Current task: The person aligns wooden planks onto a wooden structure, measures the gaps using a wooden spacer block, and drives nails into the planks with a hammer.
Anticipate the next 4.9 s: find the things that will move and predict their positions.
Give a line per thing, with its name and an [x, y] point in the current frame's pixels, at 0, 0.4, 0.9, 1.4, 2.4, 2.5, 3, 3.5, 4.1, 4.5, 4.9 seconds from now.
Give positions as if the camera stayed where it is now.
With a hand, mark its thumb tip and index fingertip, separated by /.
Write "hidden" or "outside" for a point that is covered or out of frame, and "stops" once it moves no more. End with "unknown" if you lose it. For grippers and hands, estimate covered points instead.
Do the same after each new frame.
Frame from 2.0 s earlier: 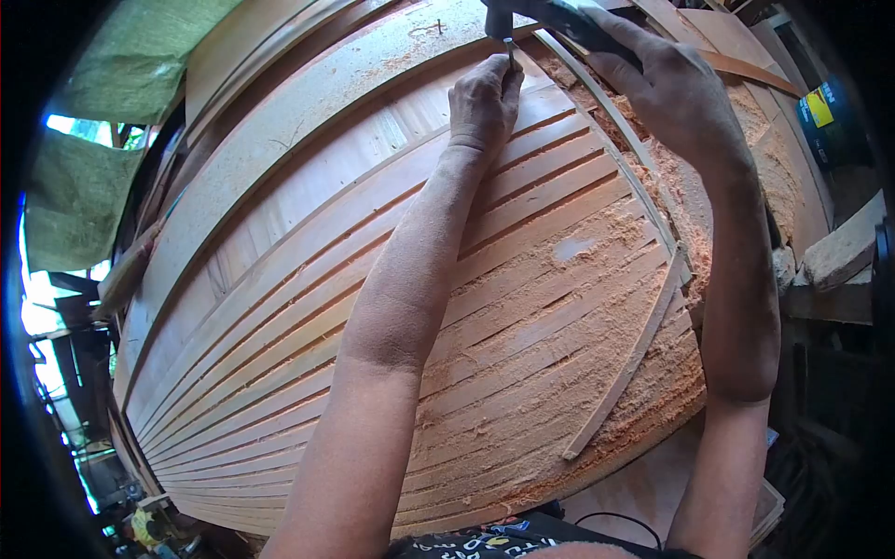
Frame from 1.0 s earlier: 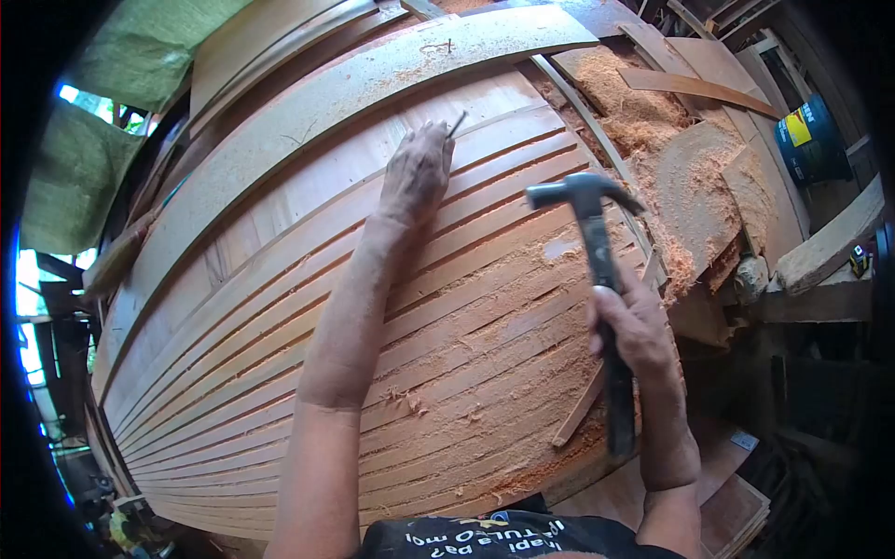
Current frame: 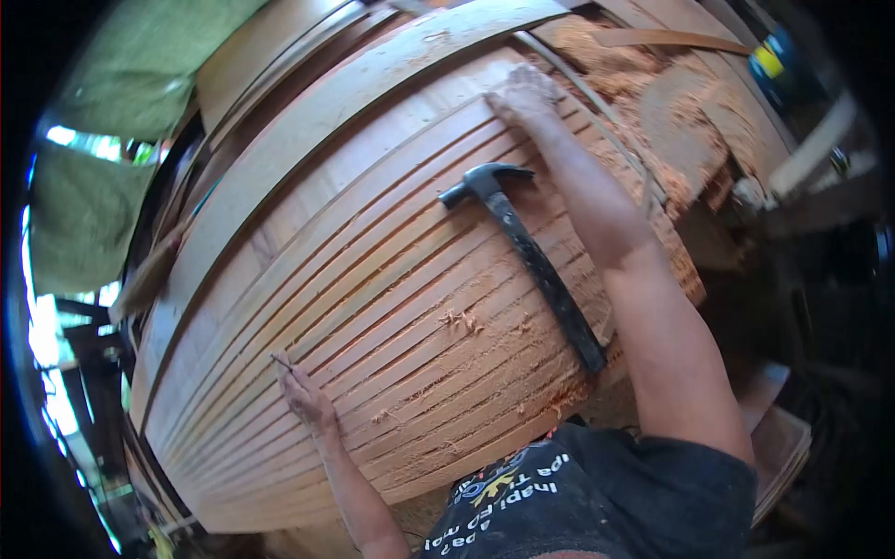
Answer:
claw hammer with black handle: [529, 252] [529, 252] [529, 252] [529, 252] [529, 252] [529, 252] [529, 252] [529, 252] [522, 247] [422, 283] [251, 464]
thin metal nail: [281, 362] [283, 356] [276, 383] [314, 408] [318, 408] [321, 413] [293, 511] [336, 517] [370, 519] [371, 537] [372, 554]
left hand: [295, 369]/[283, 356] [295, 366]/[282, 356] [290, 396]/[294, 381] [322, 422]/[305, 408] [328, 422]/[313, 415] [327, 424]/[312, 419] [281, 519]/[278, 508] [463, 536]/[461, 534] [377, 524]/[380, 521] [420, 525]/[418, 528] [375, 558]/[380, 554]
right hand: [486, 94]/[515, 69] [514, 235]/[532, 193] [535, 298]/[546, 260] [542, 199]/[581, 169] [437, 254]/[427, 219] [458, 285]/[443, 248] [448, 292]/[455, 258] [447, 282]/[461, 250] [467, 261]/[479, 234] [419, 305]/[422, 272] [261, 458]/[248, 449]

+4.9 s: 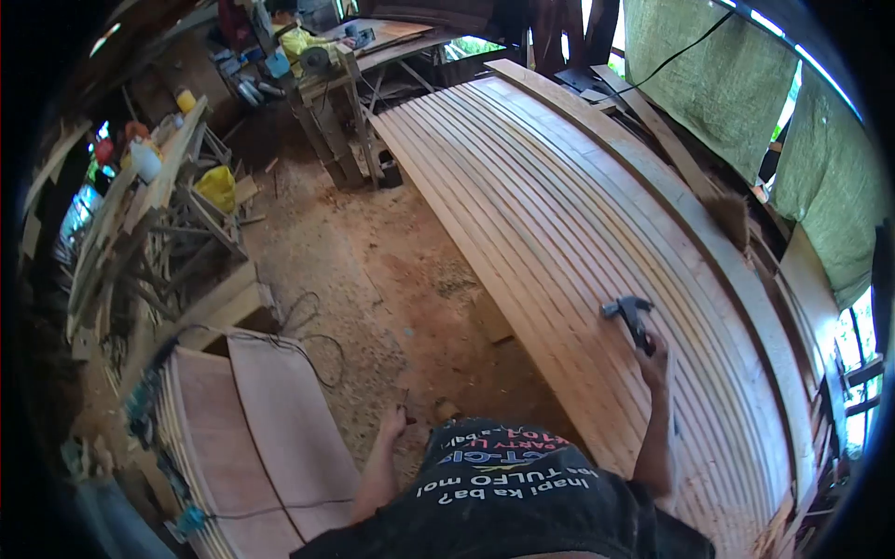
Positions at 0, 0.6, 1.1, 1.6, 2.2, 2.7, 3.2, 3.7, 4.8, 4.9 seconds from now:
claw hammer with black handle: [645, 344] [617, 297] [619, 294] [571, 240] [510, 159] [522, 175] [527, 181] [516, 178] [457, 147] [456, 146]
thin metal nail: [407, 400] hidden hidden [364, 271] [345, 199] [334, 151] [381, 104] [406, 111] [454, 73] [447, 79]
left hand: [405, 406]/[404, 409] [358, 438]/[360, 446] [353, 378]/[353, 385] [356, 275]/[356, 281] [331, 241]/[331, 246] [336, 154]/[335, 155] [376, 108]/[372, 111] [399, 113]/[398, 116] [447, 73]/[448, 75] [445, 79]/[447, 79]
right hand: [639, 351]/[645, 334] [602, 280]/[621, 276] [602, 284]/[620, 278] [559, 242]/[570, 230] [513, 147]/[531, 151] [529, 156]/[548, 163] [531, 162]/[548, 174] [516, 167]/[525, 172] [455, 140]/[466, 142] [454, 137]/[464, 140]

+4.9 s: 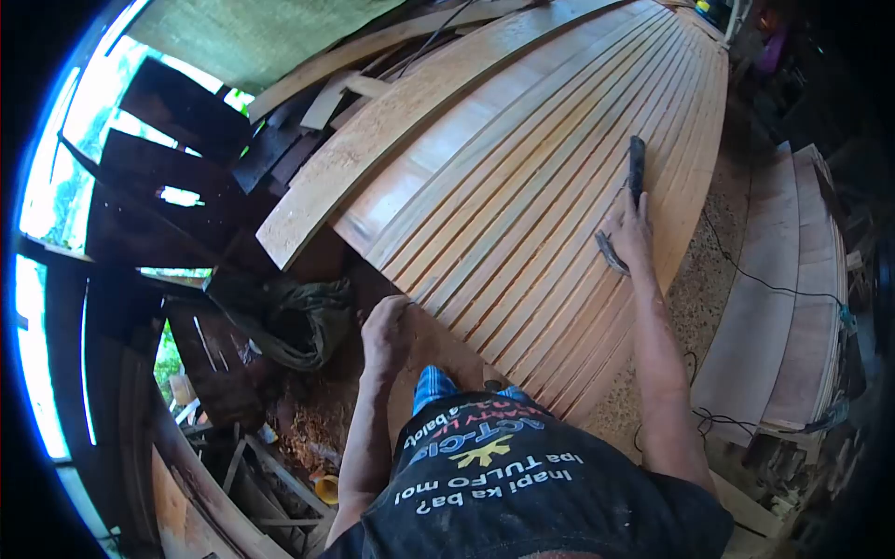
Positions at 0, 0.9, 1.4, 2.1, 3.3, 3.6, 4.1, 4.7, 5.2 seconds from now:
claw hammer with black handle: [632, 203] [618, 266] [582, 323] [451, 173] [437, 185] [499, 219] [579, 281] stops
thin metal nail: [413, 302] [428, 211] [354, 238] [257, 247] [398, 236] [362, 242] [330, 234] [340, 264] [353, 255]
left hand: [410, 310]/[408, 304] [409, 215]/[411, 207] [335, 249]/[336, 245] [250, 261]/[254, 261] [382, 242]/[383, 233] [342, 256]/[348, 250] [321, 253]/[324, 248] [333, 276]/[337, 268] [365, 254]/[370, 264]
right hand: [610, 215]/[630, 188] [615, 291]/[603, 261] [565, 302]/[577, 290] [436, 175]/[452, 158] [426, 188]/[440, 173] [480, 188]/[490, 192] [557, 252]/[577, 239] stops

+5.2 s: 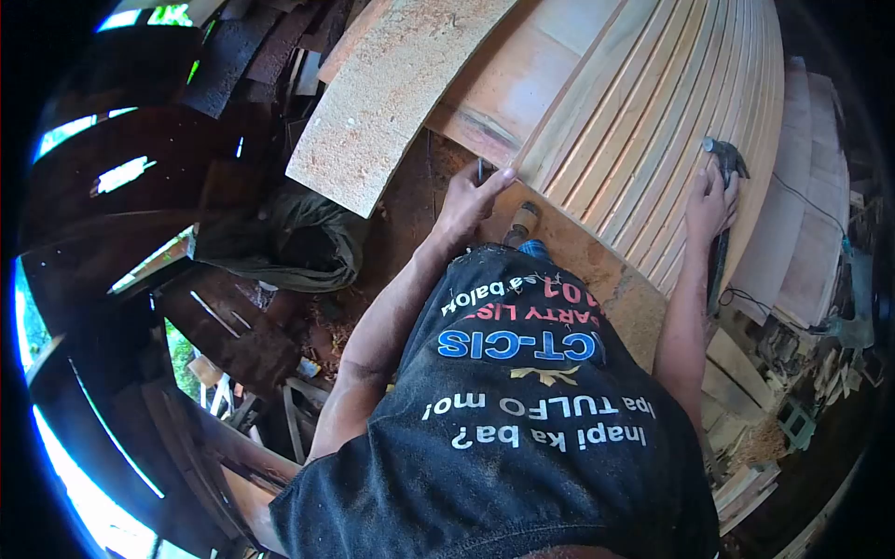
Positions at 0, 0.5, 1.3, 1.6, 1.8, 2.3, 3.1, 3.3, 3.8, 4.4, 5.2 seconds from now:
claw hammer with black handle: [724, 210] [721, 216] [609, 200] [610, 195] [647, 198] [693, 252] [691, 258] [692, 258] [726, 239] stops
left hand: [512, 171]/[503, 179] [515, 173]/[503, 182] [512, 174]/[502, 181] [514, 171]/[503, 180] [498, 190]/[482, 180] [551, 161]/[565, 124] [580, 146]/[600, 120] [581, 146]/[598, 125] [270, 91]/[271, 84] [433, 157]/[434, 143] [287, 123]/[297, 128]
right hand: [701, 172]/[716, 162] [717, 188]/[719, 184] [573, 188]/[579, 165] [572, 181]/[574, 148] [623, 177]/[625, 156] [708, 219]/[704, 225] [711, 221]/[707, 227] [711, 220]/[708, 226] [723, 231]/[730, 224] [725, 216]/[744, 216] [724, 213]/[740, 214]

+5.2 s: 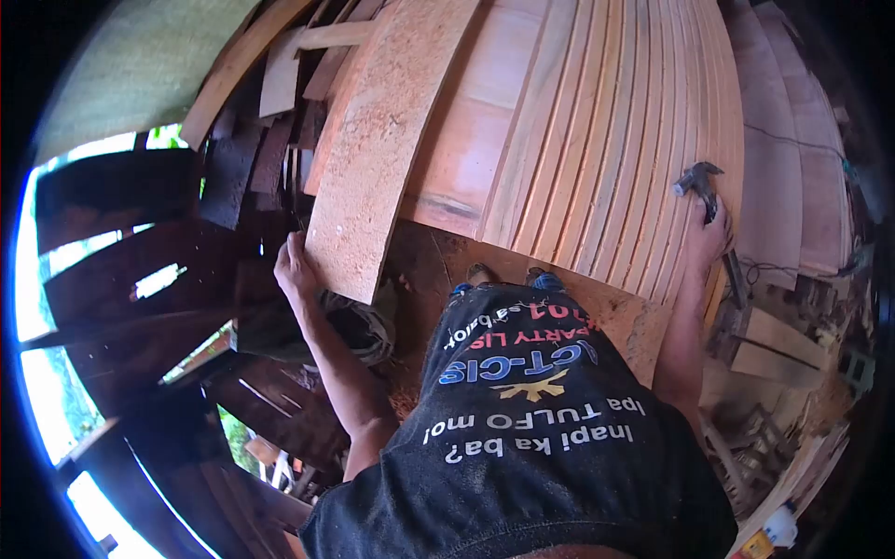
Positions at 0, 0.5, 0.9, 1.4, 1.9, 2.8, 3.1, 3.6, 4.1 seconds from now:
left hand: [290, 235]/[301, 235] [289, 237]/[296, 235] [359, 284]/[371, 283] [420, 309]/[422, 308] [432, 322]/[429, 321] [430, 321]/[430, 323] [428, 325]/[427, 322] [429, 324]/[428, 321] [461, 344]/[461, 344]

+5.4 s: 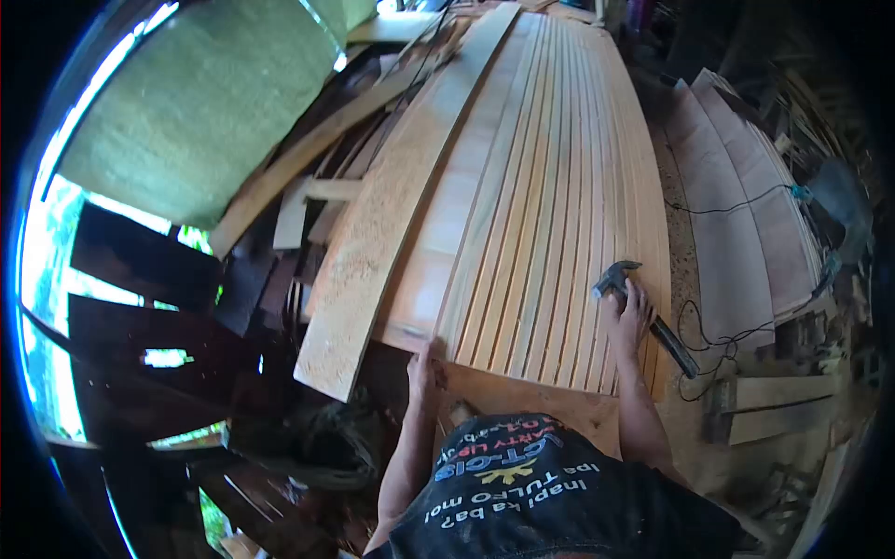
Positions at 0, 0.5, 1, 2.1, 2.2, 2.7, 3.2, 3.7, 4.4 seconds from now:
long wide sawdust-covered plank: [420, 147] [420, 147] [420, 147] [420, 147] [420, 147] [420, 147] [420, 147] [373, 219] [399, 150]
left hand: [430, 341]/[433, 358] [430, 344]/[439, 354] [415, 348]/[424, 356] [412, 337]/[418, 333] [411, 336]/[418, 335] [412, 342]/[429, 352] [311, 404]/[334, 390] [315, 388]/[309, 388] [330, 381]/[322, 363]
right hand: [614, 298]/[631, 281] [616, 299]/[633, 282] [643, 342]/[657, 327] [652, 369]/[642, 369] [655, 369]/[646, 368] [650, 370]/[652, 373] [637, 295]/[645, 290] [642, 299]/[648, 295] [648, 298]/[651, 300]

